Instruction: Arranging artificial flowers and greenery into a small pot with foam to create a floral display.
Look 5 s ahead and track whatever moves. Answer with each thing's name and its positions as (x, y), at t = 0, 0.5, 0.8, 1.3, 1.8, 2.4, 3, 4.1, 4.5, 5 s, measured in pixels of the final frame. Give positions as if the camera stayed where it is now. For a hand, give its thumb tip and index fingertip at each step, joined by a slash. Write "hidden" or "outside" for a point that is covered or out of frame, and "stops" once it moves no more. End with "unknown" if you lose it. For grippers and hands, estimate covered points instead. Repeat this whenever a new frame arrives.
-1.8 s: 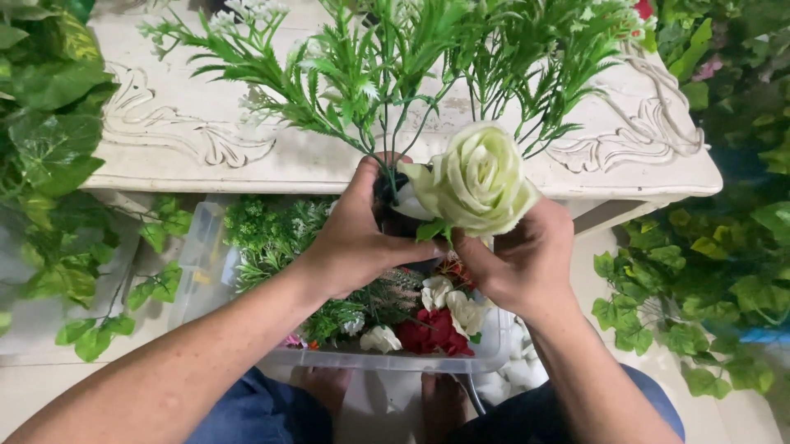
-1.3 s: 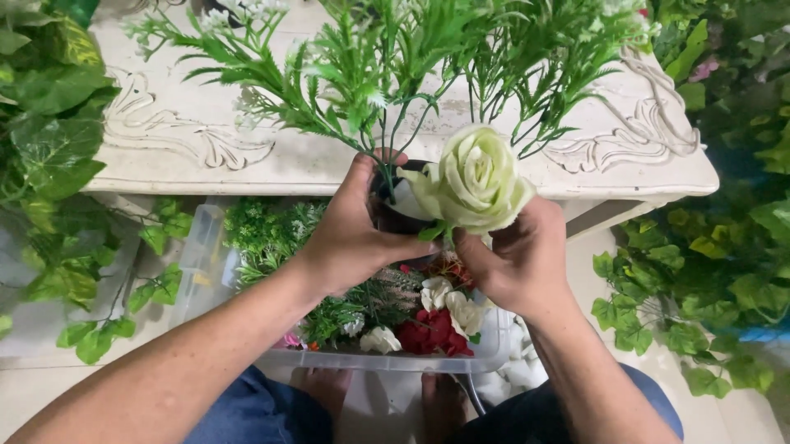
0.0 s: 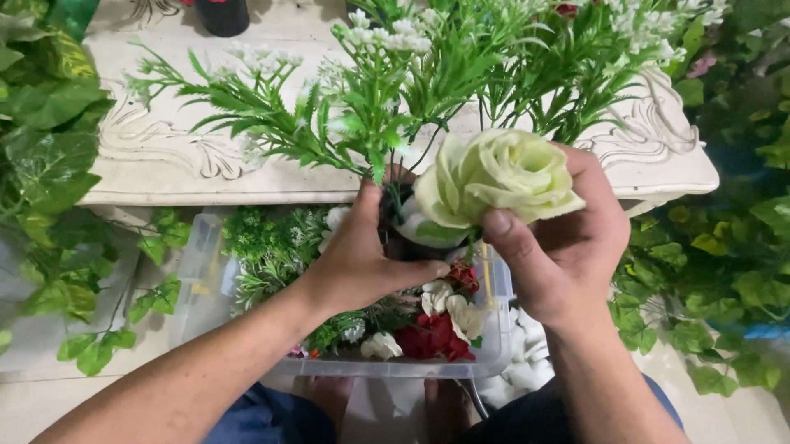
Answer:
small black pot with foam: (413, 228) (420, 227) (421, 218) (420, 219) (398, 220) (388, 217) (391, 216) (390, 203) (381, 209) (381, 212)
pale green rose: (504, 179) (511, 176) (525, 157) (496, 155) (458, 185) (451, 196) (431, 206) (451, 202) (448, 196) (448, 204)
green sprig with white blossoms: (339, 99) (343, 98) (331, 85) (333, 93) (317, 99) (313, 96) (335, 86) (314, 98) (307, 93) (314, 97)
green sprig with white blossoms: (562, 62) (555, 62) (538, 49) (540, 57) (532, 60) (518, 58) (525, 66) (520, 52) (520, 49) (525, 61)
left hand: (449, 273)/(422, 189) (447, 270)/(418, 192) (442, 266)/(417, 187) (446, 265)/(420, 186) (437, 258)/(408, 189) (434, 257)/(404, 181) (430, 254)/(397, 179) (429, 250)/(399, 167) (423, 251)/(398, 174) (431, 253)/(406, 175)
right hand: (495, 219)/(521, 158) (497, 214)/(526, 157) (508, 199)/(534, 143) (480, 188)/(490, 151) (454, 217)/(464, 170) (445, 221)/(457, 185) (425, 230)/(438, 206) (435, 241)/(465, 181) (437, 241)/(466, 172) (435, 237)/(459, 197)

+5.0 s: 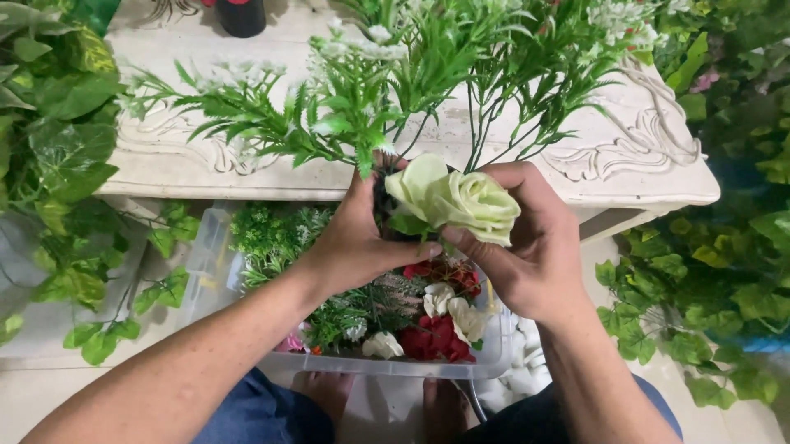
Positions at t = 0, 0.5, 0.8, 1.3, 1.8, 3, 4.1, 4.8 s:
small black pot with foam: (393, 210) (383, 191) (388, 201) (393, 203) (405, 208) (457, 279) (467, 291) (468, 294)
pale green rose: (459, 203) (439, 156) (447, 177) (459, 180) (489, 189) (459, 225) (462, 226) (454, 219)
green sprig with white blossoms: (333, 96) (296, 72) (290, 86) (310, 91) (323, 68) (503, 102) (514, 97) (484, 94)
green sprig with white blossoms: (537, 68) (492, 44) (508, 50) (514, 52) (559, 55) (693, 240) (703, 247) (705, 235)
left hand: (442, 250)/(417, 175) (425, 226)/(383, 142) (425, 241)/(388, 164) (432, 247)/(396, 169) (446, 255)/(408, 178) (446, 321)/(469, 228) (441, 319)/(466, 238) (451, 321)/(478, 241)
right hand: (446, 234)/(470, 197) (497, 234)/(521, 167) (398, 259)/(386, 265) (399, 258)/(390, 275) (406, 264)/(399, 261) (499, 206)/(466, 206) (478, 179)/(473, 203) (469, 187)/(463, 204)

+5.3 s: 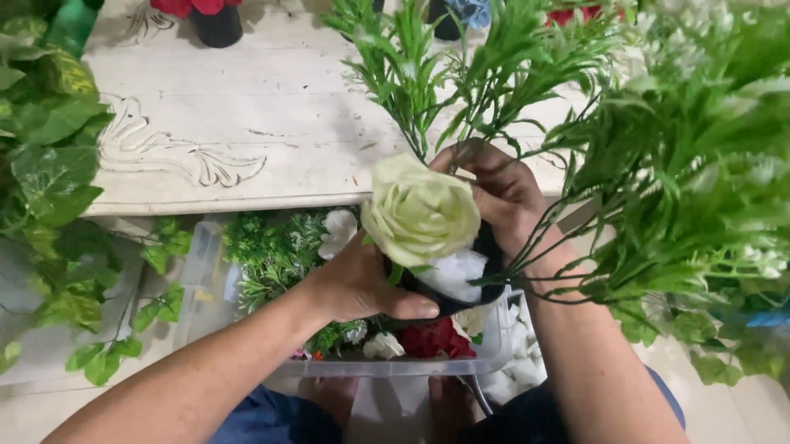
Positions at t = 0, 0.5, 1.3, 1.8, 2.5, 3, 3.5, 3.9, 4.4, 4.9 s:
small black pot with foam: (454, 274) (457, 273) (462, 291) (460, 291) (460, 290) (464, 281) (457, 277) (457, 276) (455, 273) (468, 275)
pale green rose: (421, 211) (424, 212) (432, 229) (427, 222) (426, 222) (428, 205) (428, 212) (424, 214) (427, 219) (426, 236)
green sprig with white blossoms: (457, 74) (463, 78) (486, 66) (488, 61) (526, 55) (481, 68) (461, 68) (447, 73) (423, 72) (389, 93)
green sprig with white blossoms: (685, 166) (700, 156) (709, 218) (704, 210) (703, 207) (698, 178) (691, 164) (690, 159) (681, 143) (674, 126)
left hand: (429, 314)/(445, 209) (434, 318)/(450, 214) (441, 330)/(465, 233) (418, 324)/(441, 237) (436, 322)/(459, 245) (442, 311)/(456, 263) (436, 306)/(436, 218) (435, 306)/(441, 217) (443, 317)/(455, 216) (448, 314)/(469, 224)
right hand: (449, 186)/(439, 181) (447, 176)/(454, 185) (470, 155)/(471, 163) (461, 166)/(476, 152) (498, 140)/(509, 131) (472, 165)/(481, 160) (459, 173)/(469, 173) (468, 201)/(465, 178) (436, 200)/(436, 191) (440, 187)/(438, 174)

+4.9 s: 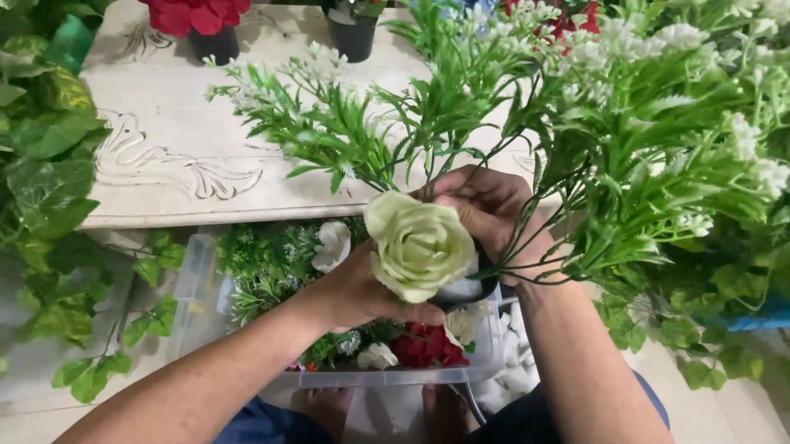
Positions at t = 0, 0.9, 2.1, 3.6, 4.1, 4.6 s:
small black pot with foam: (459, 281) (431, 212) (433, 235) (422, 229) (403, 227) (384, 231)
pale green rose: (418, 244) (382, 197) (415, 210) (411, 200) (399, 199) (407, 201)
green sprig with white blossoms: (383, 111) (309, 91) (332, 106) (322, 102) (304, 104) (309, 107)
green sprig with white blossoms: (642, 142) (528, 50) (552, 73) (521, 67) stops
left hand: (440, 318)/(459, 232) (423, 261)/(416, 197) (426, 277)/(375, 170) (433, 262)/(395, 163) (422, 253)/(381, 151) (426, 253)/(391, 160)
right hand: (432, 198)/(430, 186) (490, 204)/(463, 151) (465, 175)/(456, 153) (461, 172)/(444, 163) (458, 184)/(461, 152) (436, 242)/(457, 188)

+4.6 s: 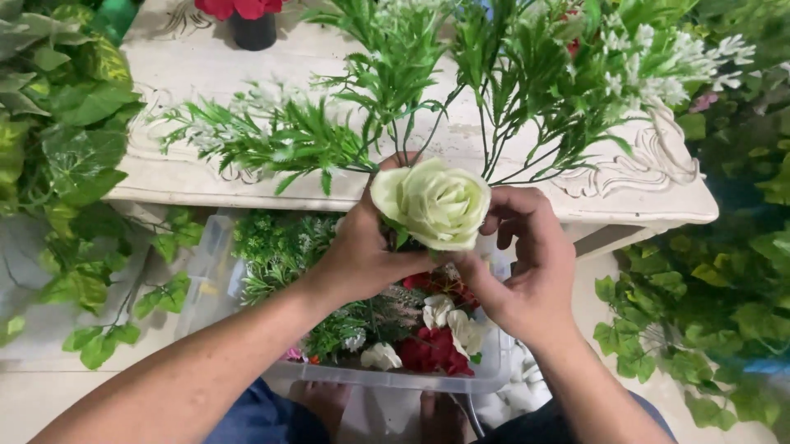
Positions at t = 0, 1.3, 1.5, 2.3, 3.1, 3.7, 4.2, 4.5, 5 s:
small black pot with foam: (407, 232) (414, 217) (428, 224) (418, 221) (423, 206) (417, 202) (406, 197) (414, 203) (414, 208)
pale green rose: (434, 203) (469, 214) (522, 199) (494, 207) (451, 226) (450, 217) (437, 209) (448, 218) (448, 220)
green sprig with white blossoms: (346, 99) (347, 100) (371, 113) (361, 108) (356, 106) (349, 99) (336, 98) (350, 101) (357, 108)
green sprig with white blossoms: (568, 80) (578, 79) (602, 97) (591, 98) (579, 88) (575, 82) (561, 77) (574, 86) (560, 92)
left hand: (450, 259)/(421, 161) (453, 264)/(425, 164) (453, 270)/(433, 181) (454, 264)/(432, 178) (449, 262)/(418, 168) (448, 260)/(419, 164) (438, 255)/(408, 161) (449, 262)/(421, 170) (445, 263)/(427, 182)
right hand: (461, 249)/(489, 196) (454, 249)/(471, 209) (495, 233)/(518, 194) (483, 246)/(484, 204) (454, 260)/(459, 250) (444, 257)/(449, 215) (500, 211)/(501, 214) (477, 195)/(477, 186) (471, 188)/(472, 200)

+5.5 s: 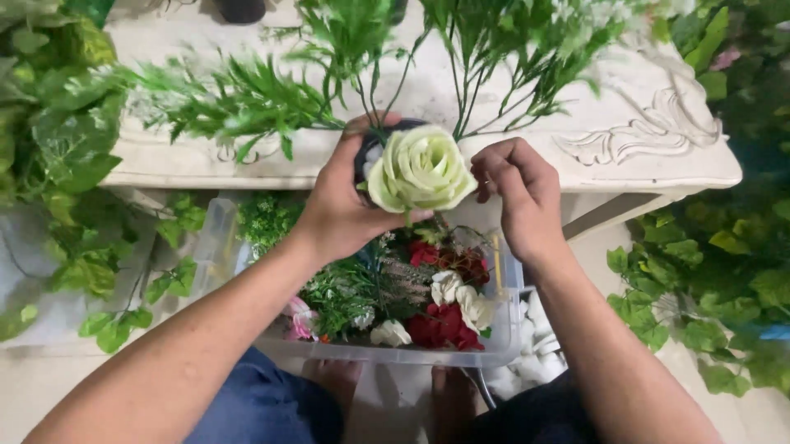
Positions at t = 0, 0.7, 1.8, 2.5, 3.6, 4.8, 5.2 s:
small black pot with foam: (389, 154) (314, 156) (307, 149) (325, 151) (314, 157) (313, 158) (347, 177)
pale green rose: (420, 170) (362, 156) (353, 157) (354, 167) (357, 168) (353, 146) (390, 174)
green sprig with white blossoms: (296, 68) (198, 90) (175, 98) (226, 96) (215, 69) (195, 27) (255, 46)
green sprig with white blossoms: (525, 43) (447, 67) (430, 99) (447, 102) (456, 51) outside outside
sprig with orange berry: hidden hidden (410, 245) hidden (408, 238) (429, 159) (473, 219)
dusty pink feathery sprig: (405, 281) (405, 281) (405, 281) (405, 281) (383, 306) (276, 346) (339, 324)
left hand: (427, 219)/(401, 125) (364, 206)/(325, 109) (369, 208)/(325, 117) (378, 216)/(337, 120) (365, 218)/(332, 125) (367, 198)/(335, 116) (399, 222)/(370, 140)
right hand: (492, 161)/(479, 170) (376, 303)/(374, 315) (405, 310)/(405, 279) (433, 216)/(429, 218) (442, 260)/(423, 243) (462, 201)/(519, 146) (500, 194)/(494, 187)

